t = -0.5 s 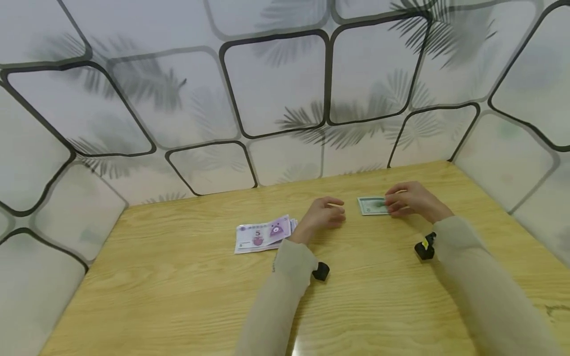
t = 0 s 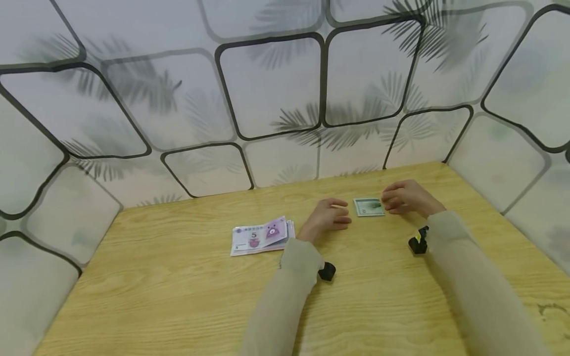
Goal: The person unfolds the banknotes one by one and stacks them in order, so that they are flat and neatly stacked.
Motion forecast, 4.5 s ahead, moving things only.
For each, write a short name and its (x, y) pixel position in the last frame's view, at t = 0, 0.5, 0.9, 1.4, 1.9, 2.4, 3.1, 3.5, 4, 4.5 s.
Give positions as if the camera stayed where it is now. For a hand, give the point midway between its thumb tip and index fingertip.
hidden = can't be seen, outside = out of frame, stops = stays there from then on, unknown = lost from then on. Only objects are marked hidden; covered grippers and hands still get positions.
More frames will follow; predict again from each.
green banknote: (369, 207) (370, 209) (362, 218) (362, 230) (363, 214) (354, 208) (336, 209) (326, 208) (316, 209) (306, 210)
left hand: (347, 208) (356, 210) (353, 210) (355, 216) (338, 213) (332, 205) (310, 202) (299, 203) (288, 205) (279, 206)
right hand: (382, 194) (379, 196) (373, 208) (365, 211) (368, 203) (376, 202) (362, 203) (353, 202) (344, 202) (334, 201)

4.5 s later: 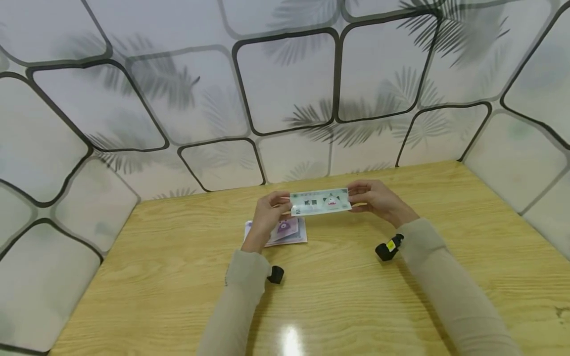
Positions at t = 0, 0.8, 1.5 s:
green banknote: (320, 202) (303, 204) (282, 212)
left hand: (291, 199) (275, 201) (256, 211)
right hand: (345, 194) (328, 195) (308, 203)

